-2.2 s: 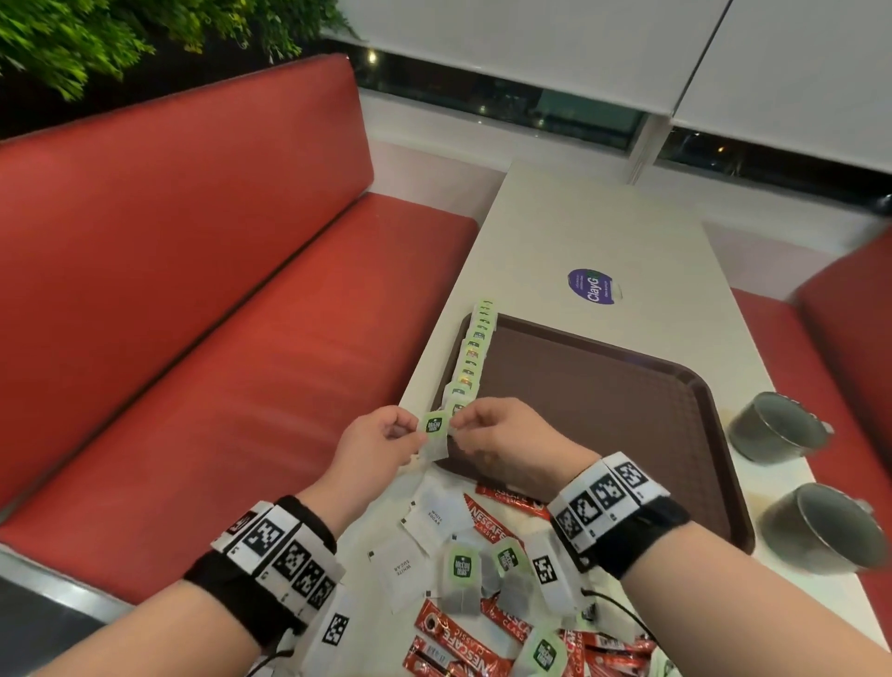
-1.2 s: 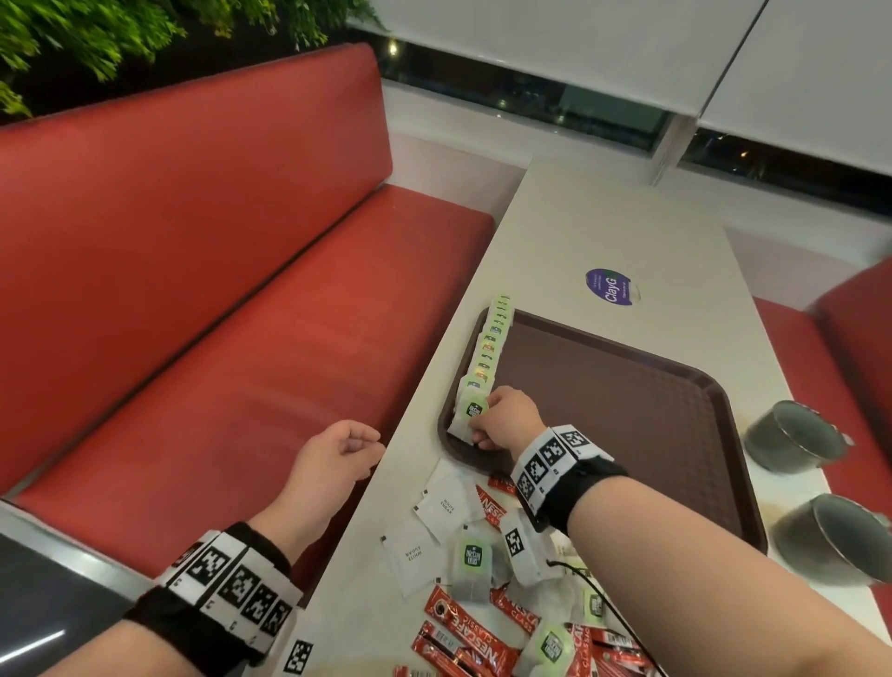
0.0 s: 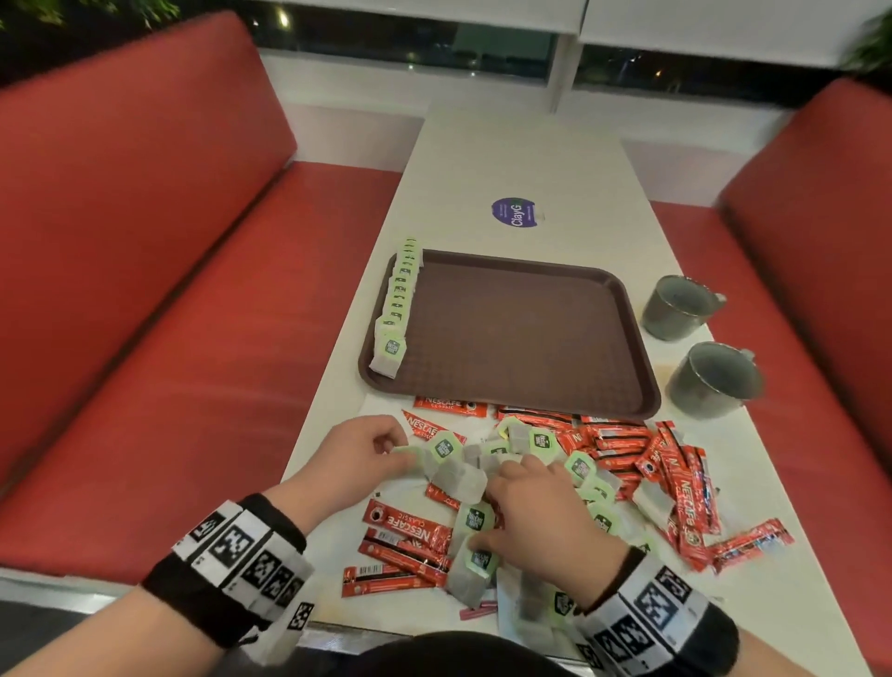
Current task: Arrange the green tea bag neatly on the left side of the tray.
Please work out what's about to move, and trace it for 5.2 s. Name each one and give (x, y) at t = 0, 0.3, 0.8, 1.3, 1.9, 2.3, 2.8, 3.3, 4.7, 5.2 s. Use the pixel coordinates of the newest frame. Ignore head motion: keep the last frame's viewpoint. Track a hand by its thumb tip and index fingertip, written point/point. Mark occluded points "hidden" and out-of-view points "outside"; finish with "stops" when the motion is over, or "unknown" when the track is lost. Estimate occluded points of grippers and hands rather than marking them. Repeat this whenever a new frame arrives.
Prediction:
green tea bag: (471, 572) (471, 572) (471, 572) (472, 563) (484, 474) (466, 313) (442, 258) (437, 254) stops
green tea bag: (407, 458) (386, 441) (458, 464) (417, 449) (422, 438) (394, 391) (413, 360) (412, 348) (373, 319) (395, 307)
left hand: (416, 451)/(404, 455) (389, 414)/(389, 423) (476, 486)/(478, 456) (428, 460)/(442, 435) (435, 446)/(448, 423) (399, 407)/(411, 374) (415, 373)/(425, 350) (415, 358)/(422, 335) (378, 314)/(381, 303) (398, 303)/(401, 291)
right hand: (463, 534)/(480, 492) (475, 513)/(486, 508) (468, 463)/(476, 459) (471, 550)/(476, 507) (488, 471)/(502, 469) (473, 315)/(476, 308) (451, 255)/(450, 251) (450, 249)/(449, 240) (450, 258)/(450, 249) (399, 303)/(399, 300)

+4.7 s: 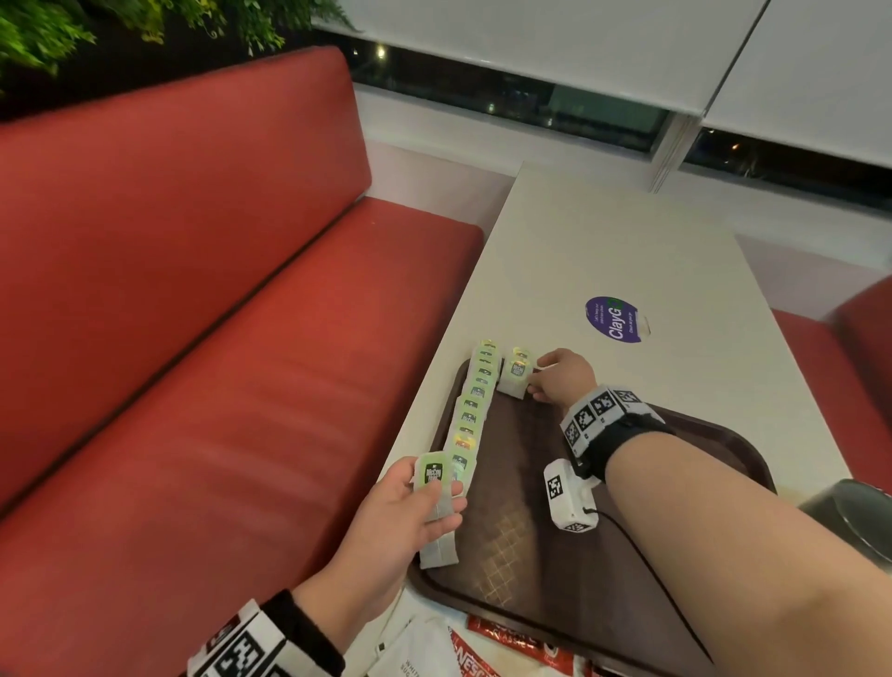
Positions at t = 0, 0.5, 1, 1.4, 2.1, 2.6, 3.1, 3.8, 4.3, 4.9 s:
green tea bag: (433, 482) (466, 472) (517, 381) (513, 389) stops
green tea bag: hidden hidden hidden hidden hidden outside outside outside outside (542, 436)
green tea bag: hidden hidden hidden hidden outside outside outside outside outside (431, 573)
left hand: (443, 479)/(449, 461) (473, 470)/(479, 450) (420, 486)/(419, 479) (379, 530)/(379, 525) (368, 598)/(374, 595) outside outside outside outside (439, 570)/(450, 583)
right hand: (535, 379)/(537, 367) (474, 469)/(475, 468) (534, 388)/(535, 385) (511, 429)/(504, 433) (527, 548)/(514, 554) outside outside outside outside (544, 444)/(557, 448)

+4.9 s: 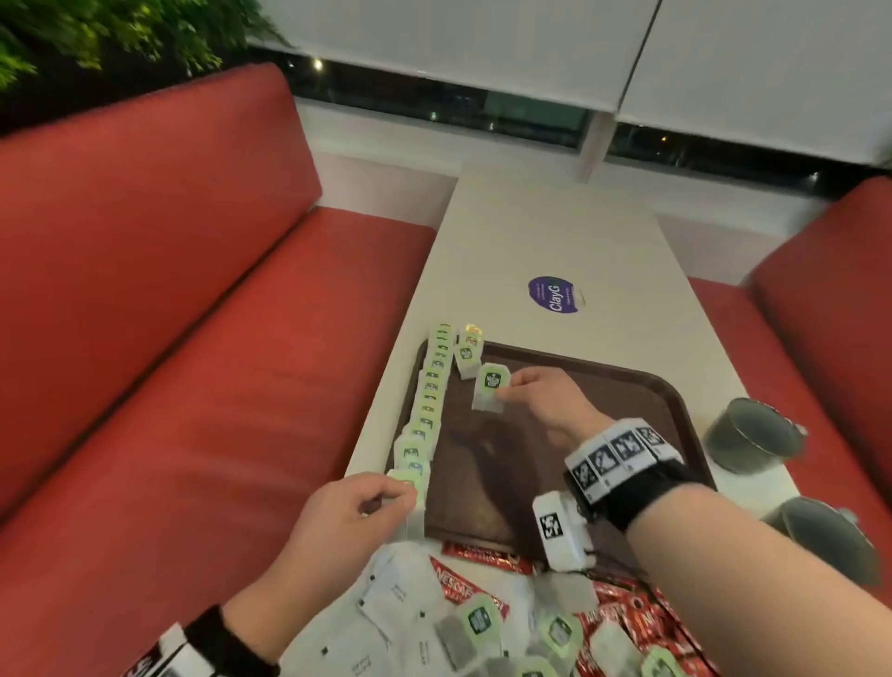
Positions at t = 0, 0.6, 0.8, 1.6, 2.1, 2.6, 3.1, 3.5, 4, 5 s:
green tea bag: (491, 387) (468, 364) (469, 362) (466, 363) (459, 355) hidden hidden hidden hidden hidden
green tea bag: (406, 500) (384, 497) (385, 501) (379, 505) (400, 464) (467, 374) (464, 382) stops
green tea bag: hidden hidden hidden hidden hidden hidden outside outside outside (546, 675)
green tea bag: (471, 628) (471, 628) (471, 628) (471, 628) (471, 628) (471, 628) (471, 628) (471, 628) (479, 620) (484, 594)
left hand: (412, 496)/(421, 502) (387, 504)/(397, 502) (389, 506)/(398, 505) (382, 512)/(394, 509) (389, 480)/(393, 453) (371, 494)/(364, 469) (324, 552)/(325, 537) (372, 637)/(377, 613) (450, 627)/(464, 593) (470, 596)/(470, 611)
right hand: (495, 397)/(505, 397) (473, 369)/(483, 372) (475, 371)/(480, 370) (474, 366)/(484, 356) (403, 463)/(412, 466) (476, 378)/(477, 375) (496, 368)/(500, 369) (497, 623)/(496, 604) outside/(528, 654) (557, 672)/(540, 664)

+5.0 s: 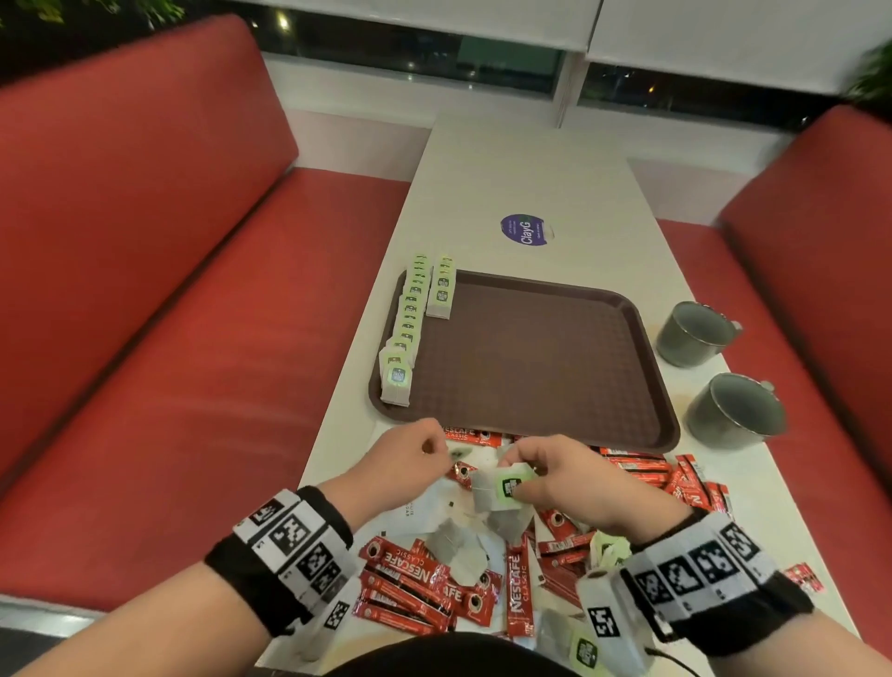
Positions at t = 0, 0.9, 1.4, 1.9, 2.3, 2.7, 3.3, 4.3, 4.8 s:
green tea bag: (502, 487) (452, 412) (456, 317) (437, 302) (436, 302) (436, 302) hidden hidden hidden
green tea bag: hidden (440, 399) (400, 387) (386, 383) (391, 386) (403, 375) (438, 313) (430, 305) hidden
green tea bag: (457, 452) (409, 406) (384, 383) (365, 385) (370, 387) (382, 373) (371, 378) (403, 362) (434, 324)
left hand: (445, 452)/(445, 459) (466, 426)/(466, 389) (402, 397)/(404, 365) (400, 395)/(393, 360) (401, 395)/(398, 367) (411, 384)/(408, 353) (378, 371)/(384, 356) (410, 374)/(409, 357) (372, 387)/(375, 381)
right hand: (513, 492)/(498, 484) (458, 413)/(468, 402) (468, 314)/(467, 311) (450, 298)/(447, 290) (458, 288)/(454, 285) (406, 388)/(417, 388) (446, 321)/(448, 316) (410, 359)/(414, 357) (439, 318)/(442, 314)

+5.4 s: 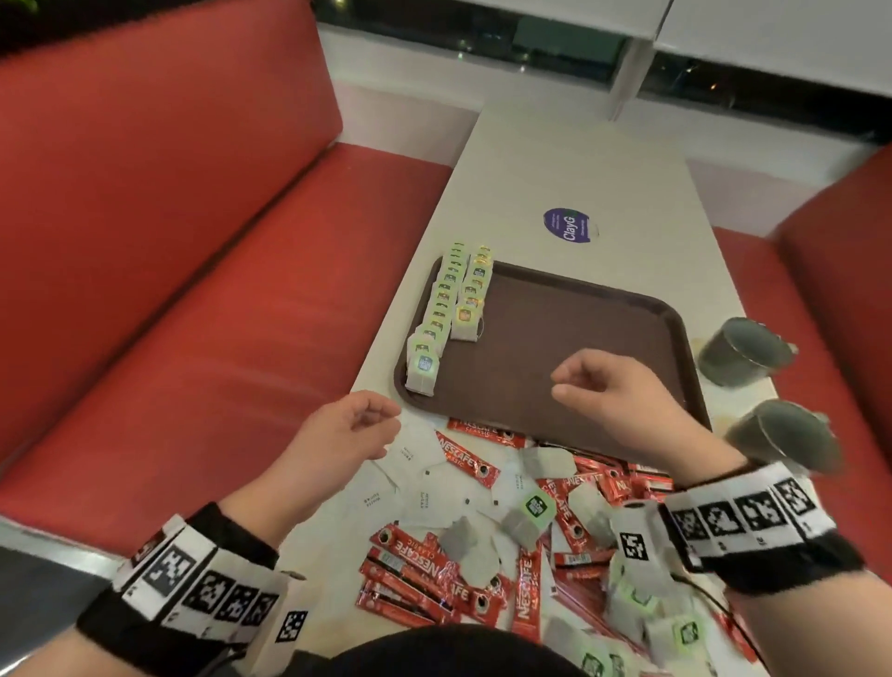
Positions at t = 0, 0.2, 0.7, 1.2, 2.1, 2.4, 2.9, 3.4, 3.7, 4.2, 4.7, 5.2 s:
green tea bag: hidden hidden hidden (636, 603) (608, 526) (522, 479) (502, 431) (483, 389) (487, 387) (507, 331) (460, 336) hidden
green tea bag: hidden hidden hidden hidden hidden hidden hidden (460, 368) (456, 377) (431, 371) (423, 370) (428, 363)
green tea bag: (530, 515) (530, 515) (527, 500) (538, 498) (515, 461) hidden hidden hidden hidden hidden hidden hidden
left hand: (396, 420)/(401, 413) (444, 464)/(451, 457) (534, 523)/(526, 479) (549, 515)/(538, 482) (519, 454)/(517, 453) (528, 454)/(540, 468) (489, 427)/(506, 424) (480, 387)/(491, 368) (475, 389)/(486, 369) (440, 383)/(440, 348) (425, 375)/(429, 348) (426, 374)/(430, 337)
right hand: (551, 392)/(555, 389) (562, 494)/(566, 486) (524, 511)/(538, 478) (651, 588)/(658, 536) (609, 516)/(620, 511) (530, 471)/(530, 457) (479, 421)/(498, 401) (490, 390)/(496, 395) (486, 391)/(496, 396) (514, 336)/(518, 334) (468, 335)/(475, 343) (434, 334)/(446, 347)

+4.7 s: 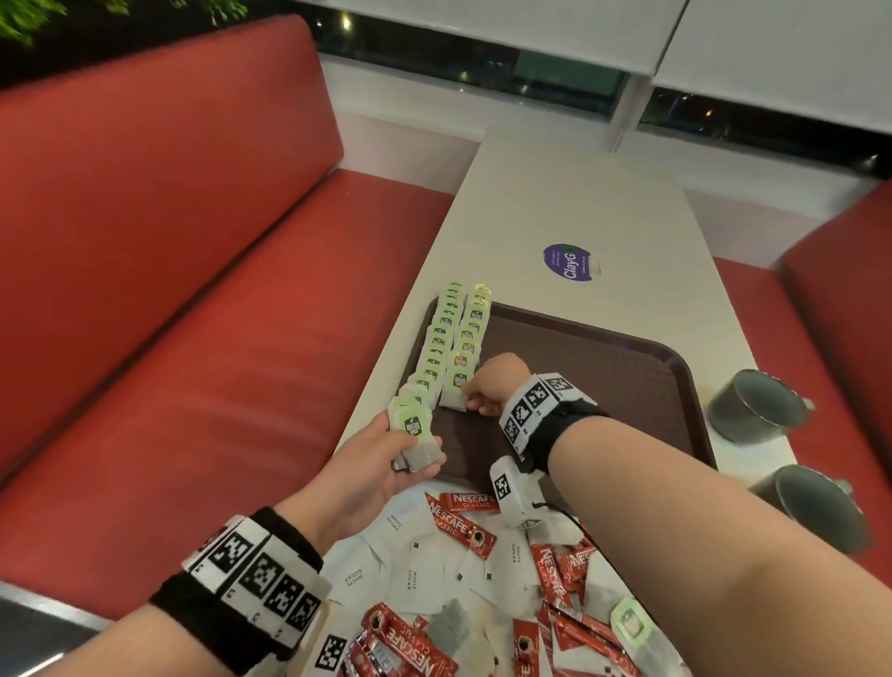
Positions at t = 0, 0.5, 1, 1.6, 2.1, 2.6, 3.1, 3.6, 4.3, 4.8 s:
green tea bag: (414, 433) (419, 426) (464, 381) (451, 398) (457, 381) hidden hidden hidden hidden hidden
green tea bag: hidden hidden (402, 423) (407, 429) (423, 426) (455, 408) (449, 411) hidden hidden hidden
green tea bag: hidden hidden hidden (387, 414) (397, 416) (386, 421) (390, 422) (422, 417) (443, 428) (449, 449)
left hand: (416, 438)/(422, 405) (417, 438)/(422, 394) (398, 423)/(412, 399) (408, 438)/(411, 399) (423, 433)/(429, 399) (388, 424)/(401, 411) (393, 425)/(402, 412) (422, 429)/(431, 417) (348, 454)/(350, 448) (374, 496)/(376, 489)
right hand: (464, 385)/(471, 394) (426, 392)/(439, 406) (475, 392)/(482, 394) (456, 406)/(469, 397) (421, 427)/(435, 434) (461, 411)/(469, 408) (456, 406)/(470, 401) (424, 416)/(432, 417) (446, 418)/(461, 402) (594, 489)/(599, 487)

